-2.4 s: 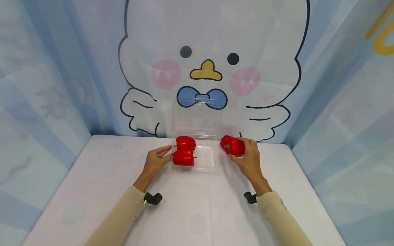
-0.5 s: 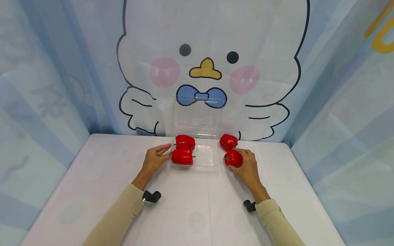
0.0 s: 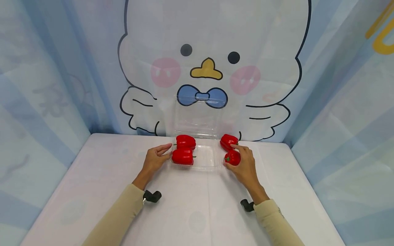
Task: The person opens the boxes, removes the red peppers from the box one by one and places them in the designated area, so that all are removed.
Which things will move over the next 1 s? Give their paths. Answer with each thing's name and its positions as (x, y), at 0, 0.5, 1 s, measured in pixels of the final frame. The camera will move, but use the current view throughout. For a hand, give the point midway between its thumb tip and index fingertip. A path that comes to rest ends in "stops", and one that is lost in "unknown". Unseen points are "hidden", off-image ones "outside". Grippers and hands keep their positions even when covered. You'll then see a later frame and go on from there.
right hand: (229, 154) (212, 153) (196, 153)

